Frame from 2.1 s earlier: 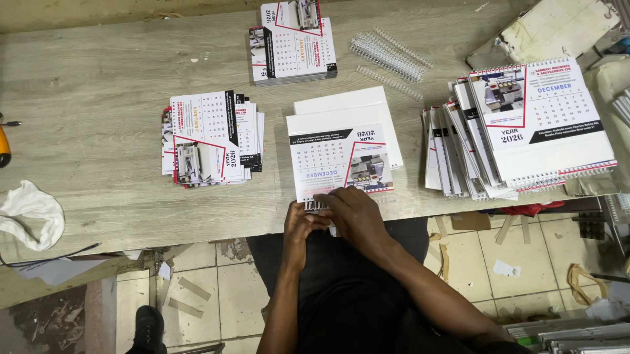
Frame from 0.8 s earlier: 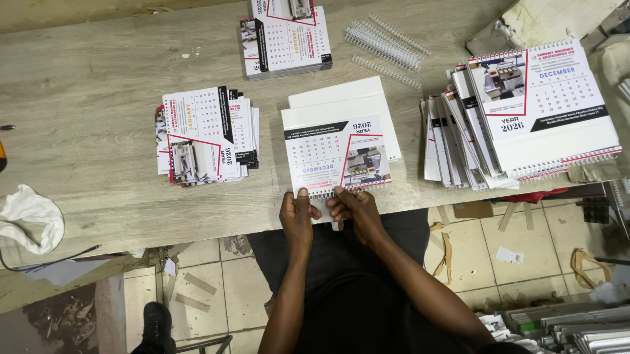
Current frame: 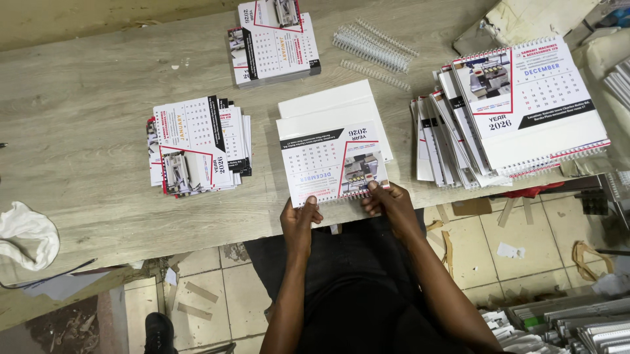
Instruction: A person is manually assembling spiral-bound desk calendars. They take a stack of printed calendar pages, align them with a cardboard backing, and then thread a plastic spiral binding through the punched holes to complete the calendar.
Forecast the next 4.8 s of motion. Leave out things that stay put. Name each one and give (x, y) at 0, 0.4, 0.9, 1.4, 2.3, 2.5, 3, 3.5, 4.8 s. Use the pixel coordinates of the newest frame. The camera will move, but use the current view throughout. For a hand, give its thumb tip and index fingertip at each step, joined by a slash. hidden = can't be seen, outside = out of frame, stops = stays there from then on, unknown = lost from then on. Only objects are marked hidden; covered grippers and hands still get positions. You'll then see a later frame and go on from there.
spiral-bound desk calendar: (333, 159) (337, 163) (549, 100) (536, 107) (531, 103) stops
set of printed calendar pages: (191, 146) (191, 146) (191, 146) (191, 146) (190, 140) (188, 142) (159, 143) (277, 201) (355, 146)
white cardboard backing: (329, 96) (329, 96) (329, 96) (329, 96) (329, 96) (329, 96) (329, 96) (336, 124) (331, 147)
left hand: (311, 195)/(311, 202) (320, 201)/(322, 209) (321, 209)/(331, 211) (304, 207)/(312, 208) (227, 172)/(213, 164) (226, 174)/(215, 164) (117, 179)/(117, 156) (200, 216)/(209, 199) (274, 173)/(272, 164)
right hand: (371, 183)/(369, 192) (360, 190)/(358, 196) (589, 147)/(602, 133) (602, 138)/(586, 158) (345, 218)/(343, 215) (346, 219)/(343, 215) (350, 207)/(348, 199) (354, 172)/(344, 159) (392, 139)/(388, 127)

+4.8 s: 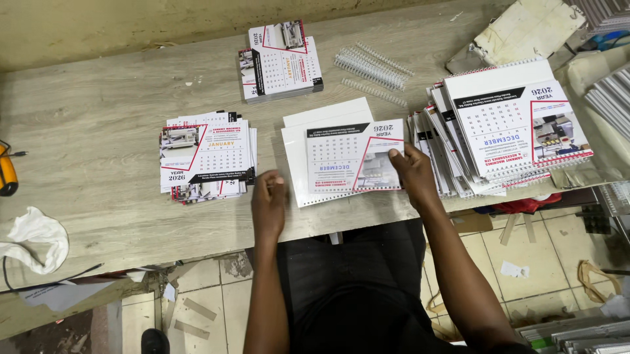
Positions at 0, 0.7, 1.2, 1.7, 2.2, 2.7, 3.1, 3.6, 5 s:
set of printed calendar pages: (355, 156) (351, 158) (341, 157) (335, 174) (331, 172) stops
white cardboard backing: (333, 158) (354, 141) (341, 150) (333, 165) (329, 165) stops
white spiral binding coil: (374, 92) (374, 92) (374, 92) (374, 92) (377, 89) (392, 72) (371, 192) (327, 207) (335, 202)
left hand: (279, 181)/(277, 173) (306, 163)/(306, 158) (309, 167)/(303, 155) (301, 207)/(307, 206) (301, 207)/(306, 207) (301, 203)/(306, 201) (288, 218)/(300, 212) (305, 226)/(307, 214) (301, 210)/(306, 212)
right hand: (390, 150)/(386, 140) (386, 149)/(400, 130) (372, 165)/(374, 146) (364, 186)/(369, 166) (388, 94)/(388, 91) (378, 112)/(381, 104) (368, 194)/(361, 181) (315, 216)/(313, 206) (326, 202)/(324, 215)

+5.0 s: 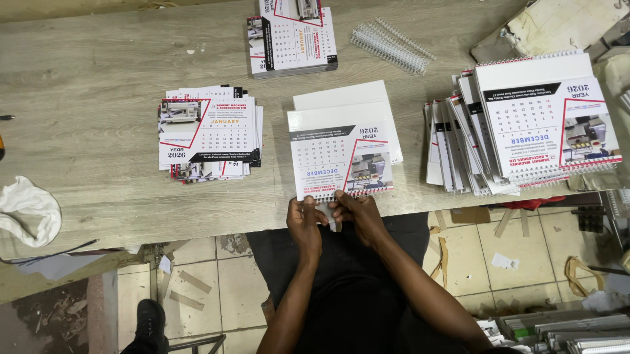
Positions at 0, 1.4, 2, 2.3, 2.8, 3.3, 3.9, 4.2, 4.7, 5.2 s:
set of printed calendar pages: (342, 161) (341, 163) (340, 162) (344, 167) (427, 161) (607, 93) (550, 106) stops
white cardboard backing: (341, 153) (341, 155) (340, 154) (343, 159) (412, 152) (599, 108) (552, 119) stops
white spiral binding coil: (348, 195) (347, 196) (347, 196) (354, 200) (484, 187) (616, 29) (535, 60) stops
white cardboard backing: (343, 93) (343, 93) (343, 93) (343, 93) (343, 93) (343, 93) (348, 133) (349, 131) (344, 148) (355, 143)
left hand: (308, 198)/(313, 200) (315, 188)/(316, 196) (312, 189)/(314, 200) (322, 196)/(324, 212) (345, 238)/(365, 238) outside (308, 317)/(315, 312) (297, 220)/(307, 216) (264, 199)/(264, 191) (251, 164)/(242, 148)
right hand: (336, 192)/(332, 205) (351, 194)/(348, 204) (373, 190)/(373, 198) (360, 189)/(358, 205) (448, 193)/(454, 189) (604, 36)/(590, 41) (373, 183)/(378, 137) (376, 169)/(370, 153) (372, 190)/(367, 184) (358, 232)/(350, 227)

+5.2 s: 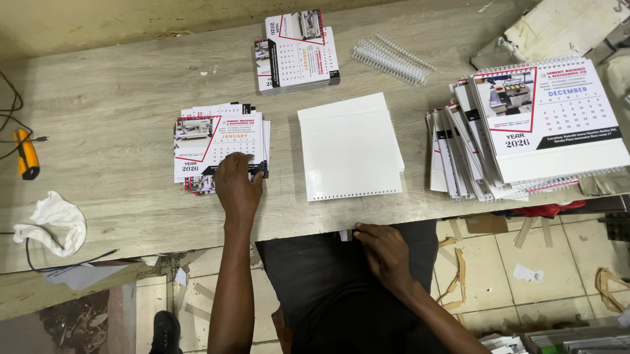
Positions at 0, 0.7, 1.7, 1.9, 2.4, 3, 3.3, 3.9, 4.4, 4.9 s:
set of printed calendar pages: (219, 147) (206, 147) (352, 166) (354, 167) (358, 170) (366, 150) (358, 153) (350, 175) stops
white cardboard backing: (349, 152) (349, 152) (349, 152) (349, 152) (349, 159) (370, 146) (361, 147) (349, 166) stops
left hand: (259, 174)/(251, 159) (211, 169)/(216, 159) (321, 177)/(316, 168) (320, 172)/(315, 165) (309, 176)/(293, 164) (318, 165)/(316, 158) (326, 170)/(314, 150) (311, 196)/(314, 196) (287, 194)/(298, 195) (286, 198)/(291, 192)
right hand: (362, 238)/(354, 233) (365, 244)/(354, 240) (382, 174)/(385, 157) (386, 173)/(389, 159) (391, 172)/(396, 147) (406, 161)/(412, 143) (390, 166)/(396, 143) (378, 189)/(386, 166) (401, 71)/(401, 64) (397, 73)/(403, 64)

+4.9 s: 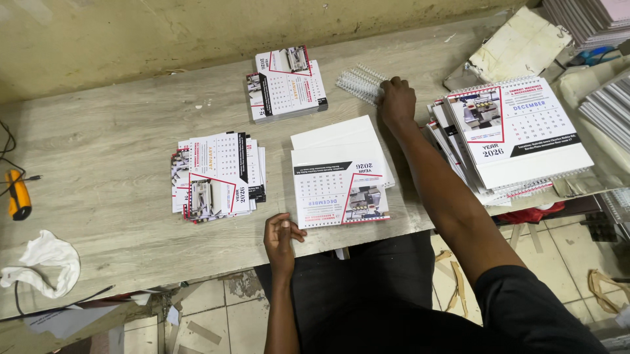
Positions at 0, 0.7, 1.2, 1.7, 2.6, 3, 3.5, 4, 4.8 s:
white spiral binding coil: hidden hidden hidden hidden (376, 94) (376, 99) (382, 98) (366, 234) (335, 241)
left hand: (285, 222)/(289, 216) (287, 223)/(290, 217) (288, 224)/(291, 219) (288, 224)/(292, 220) (288, 224)/(292, 220) (289, 224)/(292, 220) (282, 227)/(284, 221) (345, 245)/(352, 239) (298, 242)/(310, 236)
right hand: (378, 100)/(384, 93) (381, 102)/(386, 96) (380, 116)/(379, 110) (370, 108)/(372, 105) (376, 90)/(376, 94) (375, 98)/(377, 91) (384, 107)/(391, 100) (368, 232)/(385, 234) (327, 250)/(319, 231)

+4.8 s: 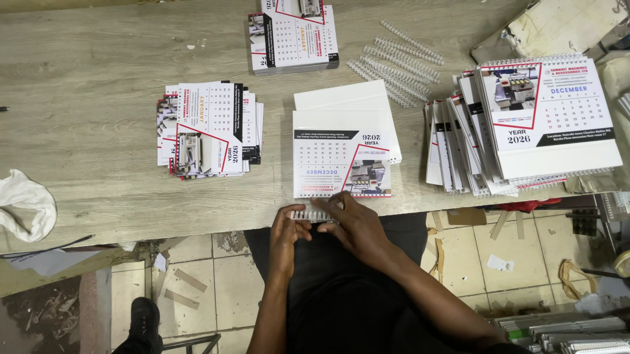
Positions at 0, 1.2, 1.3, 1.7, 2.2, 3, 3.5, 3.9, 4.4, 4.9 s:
white spiral binding coil: (330, 215) (348, 200) (347, 200) (349, 192) (350, 193) (352, 194) (347, 196) stops
left hand: (289, 212)/(303, 206) (311, 198)/(314, 204) (311, 199)/(314, 204) (311, 194)/(317, 199) (309, 184)/(316, 201) (310, 190)/(313, 203) (320, 191)/(319, 198) (326, 193)/(319, 196) (333, 187)/(327, 197) (314, 186)/(313, 194)
right hand: (320, 226)/(314, 204) (330, 201)/(328, 206) (330, 198)/(327, 207) (330, 190)/(327, 204) (356, 188)/(348, 201) (378, 188)/(376, 196) (362, 191)/(362, 198) (352, 196)/(354, 200) (351, 188)/(350, 192) (370, 188)/(371, 187)

